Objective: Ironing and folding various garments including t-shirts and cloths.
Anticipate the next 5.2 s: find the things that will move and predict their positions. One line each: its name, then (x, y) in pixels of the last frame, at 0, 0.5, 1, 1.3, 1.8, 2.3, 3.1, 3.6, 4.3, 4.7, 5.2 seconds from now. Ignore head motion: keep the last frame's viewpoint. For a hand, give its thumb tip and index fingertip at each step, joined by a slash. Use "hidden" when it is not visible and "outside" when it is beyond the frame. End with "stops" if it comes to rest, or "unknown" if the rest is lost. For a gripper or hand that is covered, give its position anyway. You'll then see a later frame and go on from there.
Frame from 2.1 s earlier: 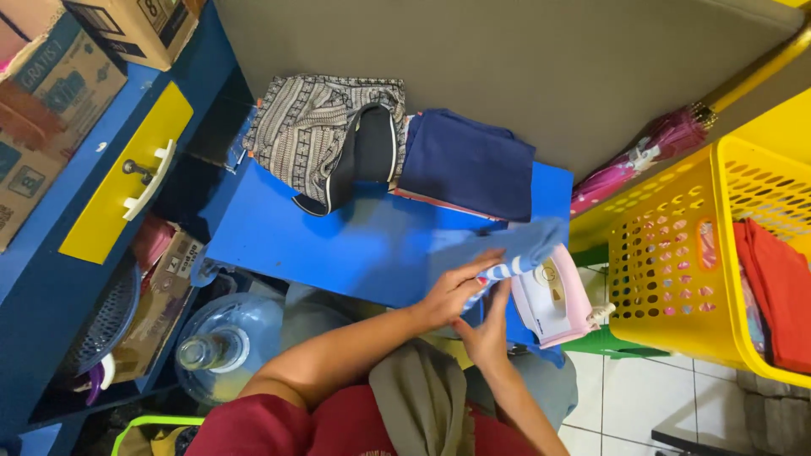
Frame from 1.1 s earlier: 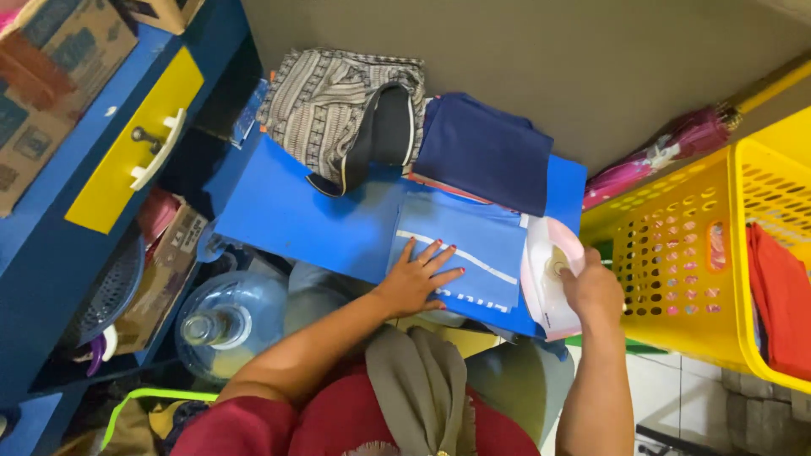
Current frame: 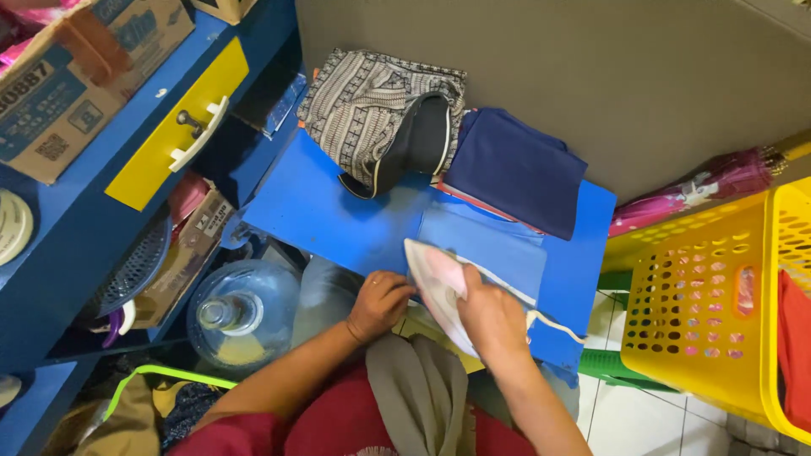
light blue Entrasol t-shirt: (484, 256) (484, 256) (484, 256) (484, 256) (484, 256) (484, 256) (472, 256) (477, 274) (518, 155) (516, 147) (519, 164)
pink and white iron: (450, 291) (506, 295) (554, 306) (554, 300) (538, 284) (571, 294) (584, 291) stops
left hand: (409, 292)/(414, 291) (463, 273)/(467, 243) (466, 279)/(471, 250) (477, 271)/(479, 236) (470, 268)/(473, 234) (478, 315)/(501, 276) (478, 290)/(474, 257) (431, 213)/(442, 222) (472, 136)/(473, 115) (498, 183)/(502, 152) (380, 139)/(373, 116)
right hand: (465, 302)/(470, 279) (520, 299)/(534, 280) (567, 315)/(583, 307) (565, 303)/(584, 296) (558, 284)/(569, 276) (597, 294)/(602, 287) (503, 288)/(525, 265) (456, 295)/(466, 271) (556, 173)/(594, 151) (505, 164)/(512, 144) (511, 165)/(520, 148)

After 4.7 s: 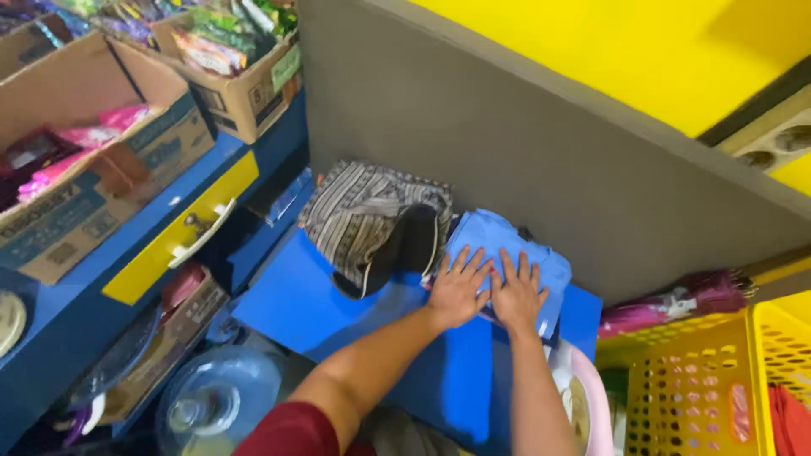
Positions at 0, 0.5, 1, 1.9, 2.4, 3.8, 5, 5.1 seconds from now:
patterned polo shirt with black collar: (376, 222) (376, 222) (372, 229) (376, 225) (380, 228) (424, 355) (454, 398) (457, 381)
left hand: (488, 291)/(491, 262) (377, 249)/(371, 230) (323, 228)/(318, 223) (323, 274)/(330, 237) (348, 281)/(360, 277) (349, 375)/(360, 364) (415, 357)/(419, 344) (423, 351)/(428, 337)
right hand: (495, 271)/(502, 253) (501, 273)/(509, 256) (390, 293)/(394, 264) (404, 263)/(428, 223) (424, 267)/(433, 250) (477, 439)/(469, 418) (500, 381)/(505, 362) (452, 392)/(462, 369)

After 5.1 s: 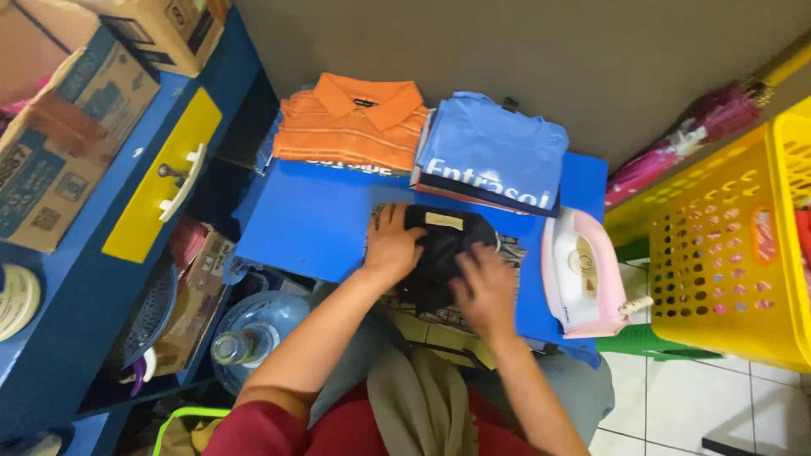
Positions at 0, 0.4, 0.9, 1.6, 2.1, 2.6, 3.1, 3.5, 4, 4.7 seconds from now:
pink and white iron: (583, 272) (583, 272) (583, 272) (583, 272) (581, 268) (569, 281) (489, 259) (481, 257) (490, 270) (507, 267)
patterned polo shirt with black collar: (446, 260) (445, 267) (469, 264) (461, 268) (454, 273) stops
left hand: (421, 250)/(423, 236) (394, 236)/(396, 217) (431, 229)/(428, 205) (453, 275)/(447, 243) (455, 272)/(452, 243) (441, 258)/(438, 229) (435, 258)/(430, 229) (434, 257)/(431, 231) (433, 258)/(429, 226) (435, 259)/(435, 234)
right hand: (454, 279)/(458, 255) (511, 271)/(504, 242) (530, 242)/(534, 214) (484, 259)/(497, 235) (577, 266)/(612, 237) (590, 296)/(610, 255) (504, 256)/(505, 230) (502, 257)/(495, 225) (513, 273)/(498, 242) (539, 264)/(530, 237)

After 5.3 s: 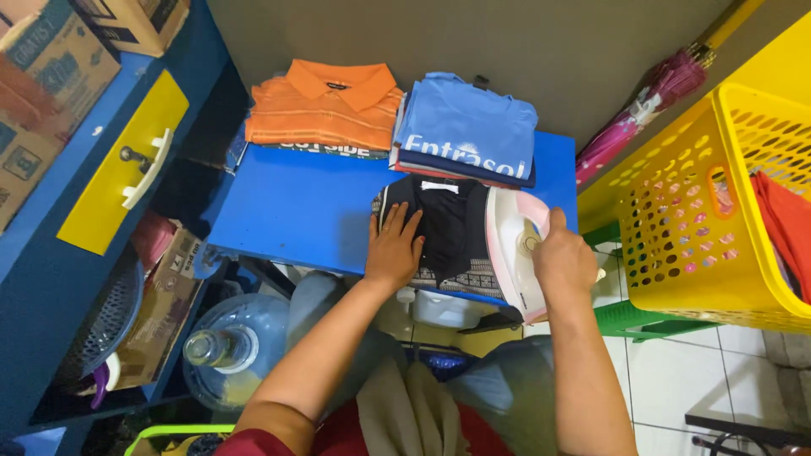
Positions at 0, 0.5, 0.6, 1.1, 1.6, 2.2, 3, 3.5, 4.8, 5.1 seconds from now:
pink and white iron: (522, 250) (437, 259) (428, 246) (415, 256) (404, 257) (480, 263) (466, 246) (534, 248) (589, 248) (589, 248)
patterned polo shirt with black collar: (450, 237) (450, 237) (450, 237) (450, 237) (450, 237) (450, 237) (450, 237) (450, 237) (452, 233) (467, 201)
left hand: (422, 236)/(420, 213) (392, 278)/(388, 267) (384, 278)/(384, 273) (377, 279)/(376, 278) (371, 278)/(370, 278) (422, 244)/(415, 212) (445, 263)/(439, 221) (445, 262)/(438, 228) (408, 213)/(400, 178) (389, 199)/(404, 178)
right hand: (551, 244)/(554, 216) (465, 245)/(451, 214) (454, 230)/(446, 201) (442, 239)/(432, 207) (431, 234)/(418, 208) (508, 261)/(511, 227) (497, 239)/(486, 212) (572, 236)/(565, 223) (505, 222)/(500, 202) (538, 251)/(543, 214)

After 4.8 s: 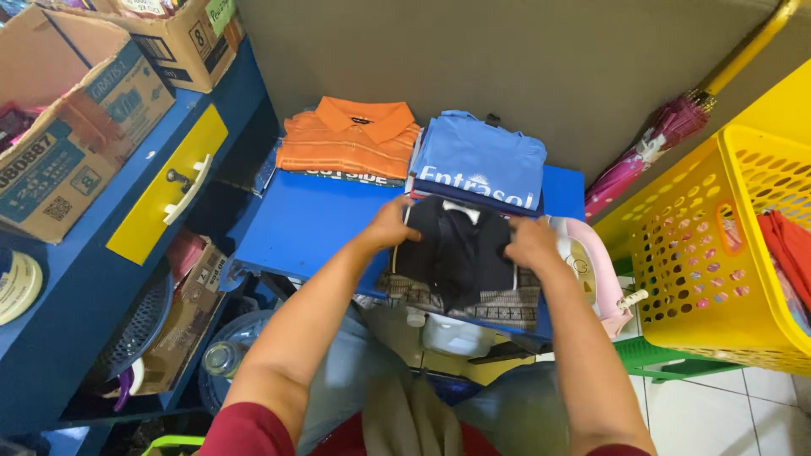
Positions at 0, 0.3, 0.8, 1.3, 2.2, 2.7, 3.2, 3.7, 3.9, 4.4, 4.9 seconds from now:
pink and white iron: (588, 276) (588, 276) (575, 275) (576, 266) (404, 247) (474, 258) (510, 242) (504, 236) (501, 246) (445, 202) (479, 225)
patterned polo shirt with black collar: (461, 260) (475, 229) (463, 264) (454, 261) (457, 254) stops
left hand: (420, 239)/(413, 206) (402, 226)/(416, 206) (410, 269)/(421, 250) (387, 271)/(386, 246) (375, 260)/(364, 237) (422, 252)/(424, 224) (446, 267)/(443, 237) (444, 272)/(438, 240) (433, 261)/(430, 235) (427, 265)/(425, 261) (426, 266)/(425, 255)
right hand: (514, 250)/(509, 231) (546, 279)/(549, 244) (560, 279)/(571, 254) (598, 262)/(618, 236) (431, 255)/(422, 226) (498, 277)/(488, 241) (524, 257)/(526, 230) (518, 260)/(522, 229) (529, 275)/(525, 241) (470, 243)/(467, 209) (504, 275)/(499, 242)

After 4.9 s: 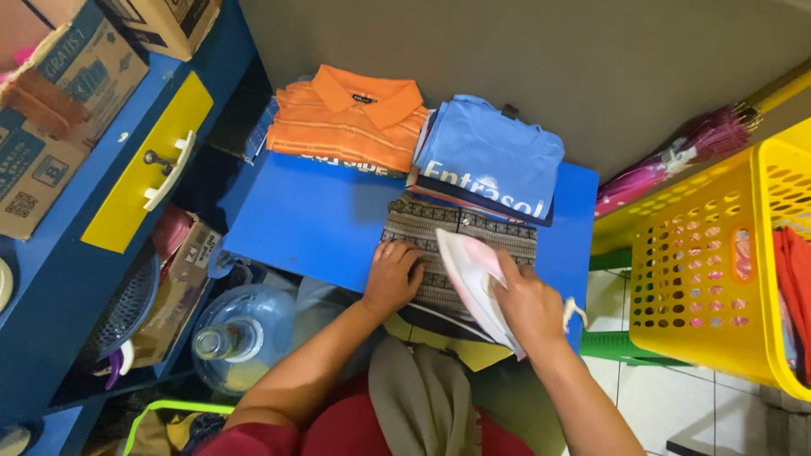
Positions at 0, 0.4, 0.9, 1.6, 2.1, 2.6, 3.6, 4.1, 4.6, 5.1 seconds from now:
pink and white iron: (482, 285) (550, 280) (579, 280) (609, 307) stops
patterned polo shirt with black collar: (456, 266) (456, 266) (456, 266) (448, 269) (499, 232) (462, 264) (518, 150) (491, 153) (484, 147) (481, 160)
left hand: (421, 265)/(421, 254) (420, 266)/(423, 253) (423, 255)/(425, 240) (416, 248)/(423, 206) (419, 233)/(422, 233) (379, 276)/(376, 256) (455, 141)/(449, 96) (485, 156)/(485, 119) (479, 162)/(479, 134) (379, 185)/(375, 167)
right hand: (501, 287)/(500, 252) (551, 278)/(559, 247) (568, 270)/(603, 238) (485, 237)/(486, 227) (530, 257)/(527, 253) (517, 299)/(527, 289) (566, 174)/(602, 139) (511, 141)/(530, 117) (491, 147)/(500, 131) (450, 149)/(452, 126)

